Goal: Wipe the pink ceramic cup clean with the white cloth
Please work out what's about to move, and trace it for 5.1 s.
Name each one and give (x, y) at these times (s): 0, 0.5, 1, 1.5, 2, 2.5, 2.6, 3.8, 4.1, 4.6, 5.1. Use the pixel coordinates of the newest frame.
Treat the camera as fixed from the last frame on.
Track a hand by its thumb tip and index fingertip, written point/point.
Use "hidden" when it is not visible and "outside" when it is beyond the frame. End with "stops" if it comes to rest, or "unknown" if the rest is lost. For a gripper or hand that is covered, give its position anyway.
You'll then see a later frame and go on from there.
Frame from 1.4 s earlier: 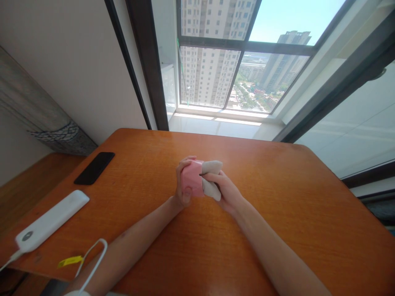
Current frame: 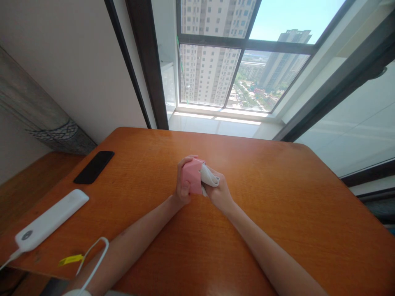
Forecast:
pink ceramic cup: (193, 176) (197, 182) (202, 187) (203, 185) (204, 182) (214, 178) (214, 178) (206, 179) (204, 179) (210, 179) (209, 179)
white cloth: (209, 177) (211, 193) (214, 202) (213, 198) (215, 192) (226, 182) (225, 182) (220, 184) (213, 190) (223, 181) (223, 182)
left hand: (187, 184)/(191, 162) (190, 196)/(196, 169) (195, 199)/(205, 172) (195, 189)/(206, 169) (195, 177)/(207, 161) (216, 190)/(213, 162) (215, 189)/(213, 163) (201, 177)/(206, 162) (197, 175)/(207, 164) (211, 184)/(207, 159) (210, 183)/(208, 161)
right hand: (199, 181)/(207, 189) (199, 195)/(203, 204) (203, 198)/(207, 208) (204, 196)/(208, 205) (209, 191)/(209, 202) (214, 176)/(213, 171) (213, 176)/(213, 172) (211, 183)/(206, 182) (207, 191)/(207, 200) (210, 178)/(213, 182) (209, 180)/(209, 176)

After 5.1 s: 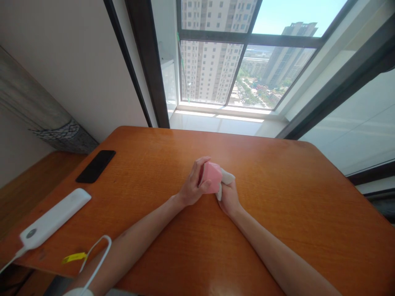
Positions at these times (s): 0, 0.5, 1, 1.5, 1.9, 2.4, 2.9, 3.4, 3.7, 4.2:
white cloth: (225, 181) (217, 184) (227, 180) (225, 180) (218, 185) (224, 182) (225, 179) (221, 181) (219, 182) (228, 181)
left hand: (212, 182)/(209, 160) (199, 170)/(208, 162) (208, 179)/(209, 157) (210, 178)/(208, 157) (200, 171)/(208, 159) (205, 177)/(209, 157) (213, 180)/(208, 159) (205, 173)/(207, 161) (202, 172)/(208, 163) (211, 183)/(209, 157)
right hand: (211, 179)/(211, 175) (209, 185)/(206, 192) (214, 176)/(215, 178) (212, 177)/(213, 176) (212, 184)/(209, 191) (215, 177)/(214, 182) (213, 175)/(213, 173) (212, 178)/(209, 177) (212, 185)/(210, 193) (216, 176)/(215, 182)

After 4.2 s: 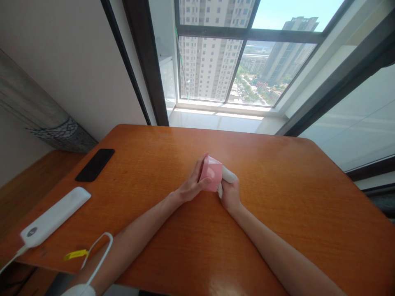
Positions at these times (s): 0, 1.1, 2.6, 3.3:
white cloth: (227, 178) (226, 176) (215, 185) (219, 184)
left hand: (211, 180)/(209, 154) (214, 180)/(207, 157) (200, 168)/(210, 164) (205, 171)/(210, 157)
right hand: (216, 174)/(215, 179) (215, 176)/(216, 170) (210, 184)/(210, 194) (210, 178)/(212, 187)

